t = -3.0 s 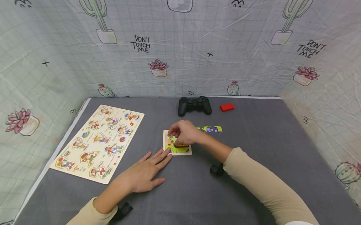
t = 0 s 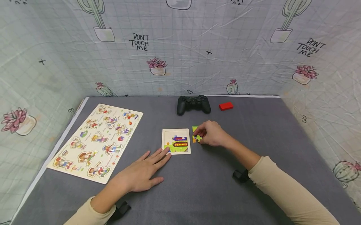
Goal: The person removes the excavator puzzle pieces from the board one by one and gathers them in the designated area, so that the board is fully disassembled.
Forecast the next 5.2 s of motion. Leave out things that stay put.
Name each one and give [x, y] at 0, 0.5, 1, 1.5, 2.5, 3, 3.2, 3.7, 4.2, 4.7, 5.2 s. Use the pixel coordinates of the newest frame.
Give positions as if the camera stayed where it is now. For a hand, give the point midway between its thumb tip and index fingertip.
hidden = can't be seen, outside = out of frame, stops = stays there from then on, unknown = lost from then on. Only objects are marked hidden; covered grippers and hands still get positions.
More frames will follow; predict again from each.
right hand: [196, 140] [196, 140] [195, 139] [187, 139] [175, 141] [175, 141] [175, 141] [173, 141] [173, 142] [174, 140] [179, 139]

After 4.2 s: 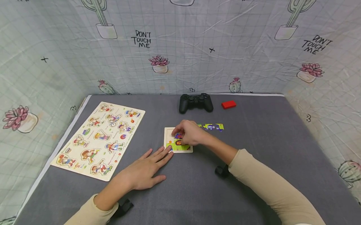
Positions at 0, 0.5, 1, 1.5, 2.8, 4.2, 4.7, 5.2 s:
purple and red center jigsaw piece: [179, 137] [179, 137] [183, 136] [188, 136] [204, 135] [211, 137] stops
right hand: [175, 140] [176, 139] [181, 138] [186, 138] [203, 136] [209, 138] stops

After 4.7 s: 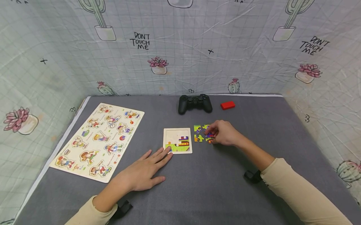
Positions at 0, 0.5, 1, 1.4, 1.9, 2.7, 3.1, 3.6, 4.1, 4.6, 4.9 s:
right hand: [208, 139] [208, 139] [208, 138] [208, 138] [208, 139] [188, 138] [182, 141] stops

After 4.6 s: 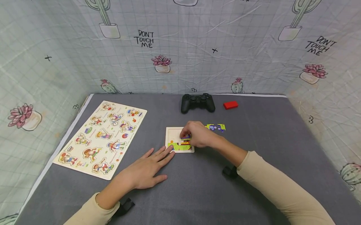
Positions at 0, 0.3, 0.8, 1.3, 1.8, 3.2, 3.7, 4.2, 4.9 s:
purple, red and green edge jigsaw piece: [187, 139] [187, 139] [188, 137] [194, 136] [199, 136] [217, 137] [222, 137] stops
right hand: [184, 140] [185, 140] [187, 140] [192, 139] [198, 139] [216, 138] [221, 138] stops

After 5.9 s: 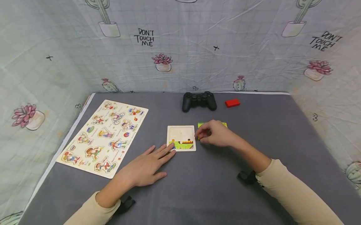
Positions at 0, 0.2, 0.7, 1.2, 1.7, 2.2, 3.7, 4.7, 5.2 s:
green and blue corner jigsaw piece: [174, 145] [174, 145] [174, 145] [173, 145] [173, 145] [174, 145] [178, 144] [188, 144] [198, 145]
right hand: [197, 140] [190, 141] [175, 143] [173, 144] [173, 145] [172, 146] [176, 146] [188, 145] [198, 145]

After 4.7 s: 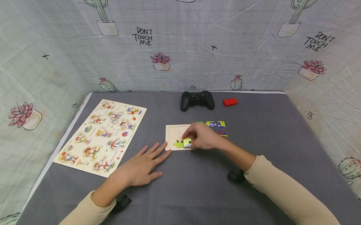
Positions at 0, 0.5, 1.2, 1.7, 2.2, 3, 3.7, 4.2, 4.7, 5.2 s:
green and blue corner jigsaw piece: [187, 142] [197, 144] [201, 145] [201, 146] [201, 146] [200, 148] hidden hidden hidden hidden
right hand: [187, 144] [196, 144] [201, 146] [201, 147] [200, 147] [190, 143] [180, 144] stops

